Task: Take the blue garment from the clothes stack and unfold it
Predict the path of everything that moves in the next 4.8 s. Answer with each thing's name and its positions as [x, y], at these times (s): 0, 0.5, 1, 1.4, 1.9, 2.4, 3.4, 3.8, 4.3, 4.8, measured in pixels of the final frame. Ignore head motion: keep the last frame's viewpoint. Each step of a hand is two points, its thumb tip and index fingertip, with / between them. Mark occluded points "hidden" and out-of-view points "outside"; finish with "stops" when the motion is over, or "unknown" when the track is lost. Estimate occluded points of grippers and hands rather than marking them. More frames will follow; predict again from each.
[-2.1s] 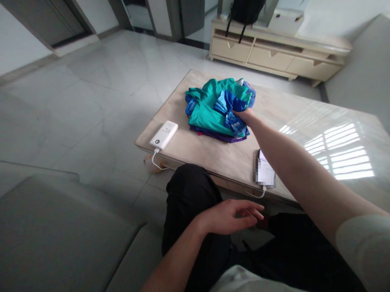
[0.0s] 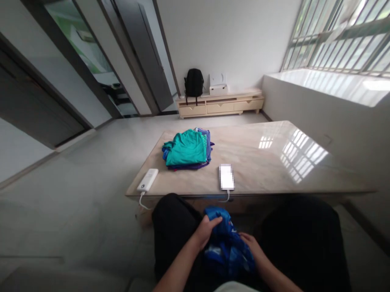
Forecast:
right hand: [232, 235]/[230, 242] [229, 241]/[226, 246] [228, 241]/[225, 246] [229, 242]/[225, 245] [229, 242]/[226, 245] [232, 238]/[229, 234] [231, 251]/[226, 238] [230, 243]/[224, 243] [231, 235]/[230, 248] [232, 234]/[232, 249]

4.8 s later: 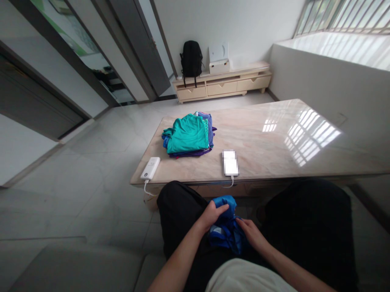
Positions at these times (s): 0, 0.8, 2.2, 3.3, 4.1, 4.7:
blue garment: [225, 225] [226, 226] [226, 226] [264, 203] [283, 216] [253, 229]
left hand: [230, 205]/[230, 206] [231, 205]/[231, 206] [231, 206]/[231, 205] [228, 202]/[226, 203] [242, 205]/[243, 220] [246, 209]/[245, 225]
right hand: [235, 218]/[235, 229] [235, 218]/[234, 229] [234, 219]/[231, 228] [294, 175]/[280, 170] [306, 202]/[294, 191] [260, 215]/[258, 219]

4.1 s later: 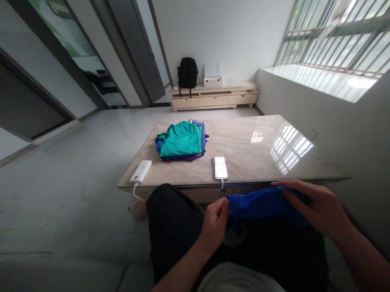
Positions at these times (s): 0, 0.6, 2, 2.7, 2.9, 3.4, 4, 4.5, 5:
blue garment: [263, 206] [239, 221] [239, 213] [235, 207] [235, 205] [238, 204] [248, 203] [246, 216] [245, 215]
left hand: [230, 199]/[231, 214] [234, 202]/[233, 219] [213, 207]/[217, 204] [202, 198]/[207, 196] [204, 200]/[212, 197] [203, 198]/[214, 188] [214, 197]/[215, 195] [250, 222]/[250, 209] [220, 212]/[225, 213]
right hand: [280, 193]/[272, 185] [245, 208]/[244, 213] [259, 198]/[257, 199] [265, 190]/[265, 188] [268, 188]/[268, 184] [268, 190]/[269, 189] [270, 194]/[269, 192] [259, 209]/[255, 212] [275, 199]/[271, 201]

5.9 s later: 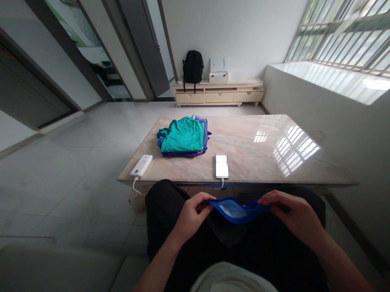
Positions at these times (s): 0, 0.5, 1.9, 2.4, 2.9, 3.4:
blue garment: [238, 212] [242, 228] [235, 218] [239, 213] [235, 205] [236, 212]
left hand: [214, 206]/[217, 201] [221, 215]/[225, 218] [237, 206]/[238, 211] [234, 212]/[230, 195] [223, 209]/[228, 205] [227, 211]/[230, 209]
right hand: [269, 206]/[265, 208] [260, 212]/[259, 214] [239, 208]/[241, 208] [244, 202]/[243, 201] [247, 202]/[245, 197] [247, 201]/[246, 198]

